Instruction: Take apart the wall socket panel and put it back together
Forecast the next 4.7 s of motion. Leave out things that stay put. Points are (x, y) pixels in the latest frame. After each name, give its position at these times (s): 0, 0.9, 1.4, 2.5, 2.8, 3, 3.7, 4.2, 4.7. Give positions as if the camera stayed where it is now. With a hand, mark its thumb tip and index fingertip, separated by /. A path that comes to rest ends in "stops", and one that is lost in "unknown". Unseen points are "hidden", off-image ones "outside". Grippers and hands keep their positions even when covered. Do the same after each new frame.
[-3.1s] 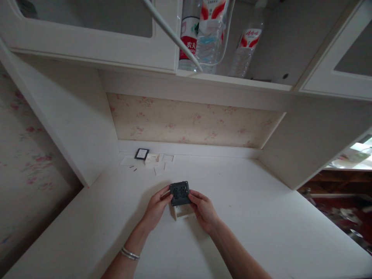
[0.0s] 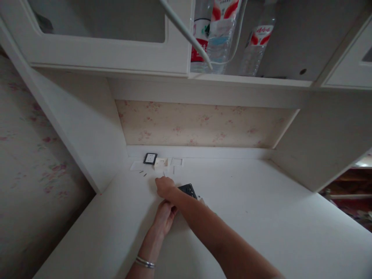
green-handled screwdriver: (221, 226) (221, 226) (221, 226) (221, 226) (221, 226) (221, 226) (221, 222) (190, 217) (120, 230)
dark grey socket module: (188, 191) (187, 182) hidden (183, 165) stops
white socket back box: (200, 217) (200, 217) (198, 211) (185, 188) (199, 165) (198, 164) stops
left hand: (178, 200)/(176, 197) (179, 194)/(179, 190) (201, 237)/(199, 204) (181, 201)/(183, 193) (182, 201)/(184, 194) (186, 204)/(191, 201) (241, 243)/(233, 231) (193, 233)/(194, 225) (120, 251)/(122, 238)
right hand: (158, 188)/(158, 185) (193, 183)/(191, 183) unknown

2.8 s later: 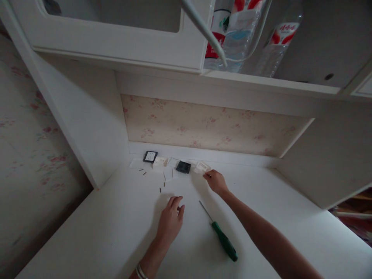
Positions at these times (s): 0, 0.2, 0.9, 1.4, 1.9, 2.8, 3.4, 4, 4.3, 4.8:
green-handled screwdriver: (221, 236) (221, 236) (222, 233) (190, 225) (115, 229) (112, 233) (113, 228) stops
left hand: (182, 206)/(185, 199) (186, 210)/(191, 206) (244, 261)/(236, 246) (192, 244)/(193, 235) (113, 254)/(116, 241) (112, 261)/(105, 249) (134, 271)/outside stops
right hand: (205, 175)/(205, 178) (206, 172)/(205, 173) (231, 211)/(226, 207) (266, 272)/(257, 263) outside/(256, 268) outside/(259, 272) (264, 277)/outside (261, 276)/outside stops

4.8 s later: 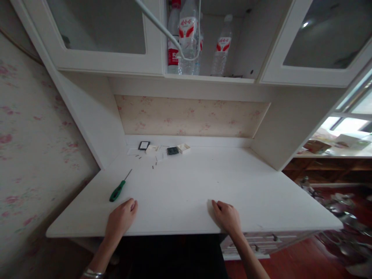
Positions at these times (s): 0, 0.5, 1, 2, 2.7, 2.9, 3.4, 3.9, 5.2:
white socket back box: (184, 148) (184, 148) (184, 148) (184, 148) (185, 149) (187, 158) (182, 179) (182, 180) (183, 163)
left hand: (136, 203)/(132, 211) (136, 203)/(132, 211) (136, 203)/(132, 210) (136, 199)/(131, 209) (136, 199)/(131, 208) (136, 200)/(132, 208) (136, 201)/(133, 208) (182, 202)/(181, 198) (171, 155)/(171, 156)
right hand: (214, 201)/(216, 212) (214, 201)/(215, 211) (216, 189)/(216, 199) (180, 153)/(182, 152) (185, 152)/(187, 154) (184, 162)/(187, 165) (175, 190)/(178, 192) (190, 175)/(188, 173) (197, 181)/(194, 189)

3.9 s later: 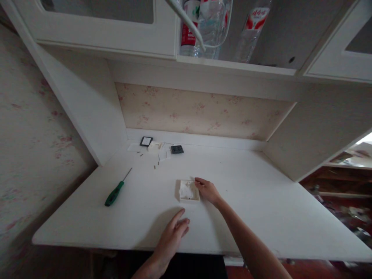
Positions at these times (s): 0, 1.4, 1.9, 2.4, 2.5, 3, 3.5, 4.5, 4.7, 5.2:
dark grey socket module: (177, 150) (177, 150) (179, 148) (180, 147) (181, 147) (184, 155) (189, 183) (190, 186) stops
white socket back box: (189, 191) (195, 178) stops
left hand: (188, 219)/(186, 211) (175, 156)/(176, 157) (175, 147)/(175, 148) (179, 144)/(180, 145) (180, 145)/(180, 146) (181, 161)/(179, 162) (182, 188)/(183, 194) (183, 194)/(184, 184) stops
right hand: (197, 182)/(194, 179) (205, 192)/(201, 200) (205, 191)/(201, 201) (204, 191)/(200, 201) (204, 191)/(201, 201) (206, 191)/(202, 200) (200, 186)/(198, 181) (197, 195)/(198, 184) stops

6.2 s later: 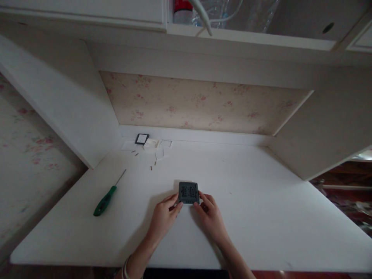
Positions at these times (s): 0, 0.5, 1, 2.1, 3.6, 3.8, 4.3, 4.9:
small metal screw: (151, 167) (151, 167) (151, 167) (151, 169) (180, 190) stops
left hand: (181, 203)/(182, 193) (181, 203)/(182, 193) (181, 204)/(181, 195) (152, 169)/(152, 169) (178, 190)/(181, 183) stops
right hand: (198, 203)/(197, 192) (198, 204)/(197, 192) (198, 204)/(196, 194) (204, 201)/(200, 197) stops

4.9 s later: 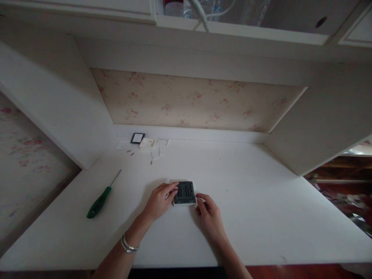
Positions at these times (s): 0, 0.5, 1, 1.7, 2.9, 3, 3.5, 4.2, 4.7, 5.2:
small metal screw: (151, 162) (151, 162) (151, 162) (151, 162) (151, 162) (151, 162) (159, 165) (184, 205) (192, 189) (190, 190)
left hand: (175, 192)/(179, 184) (175, 192)/(179, 184) (174, 192)/(178, 185) (171, 192)/(178, 185) (156, 171)/(157, 167) (153, 167)/(153, 165) (157, 167)/(159, 169) (183, 206)/(185, 210) (177, 203)/(175, 180) (176, 203)/(176, 181)
right hand: (199, 199)/(196, 196) (199, 199)/(196, 197) (199, 199)/(195, 197) (199, 199)/(195, 197) (200, 199)/(196, 197) (201, 199)/(197, 196) (202, 199)/(197, 197) (189, 208)/(186, 206) (196, 191)/(192, 190) (195, 193)/(189, 191)

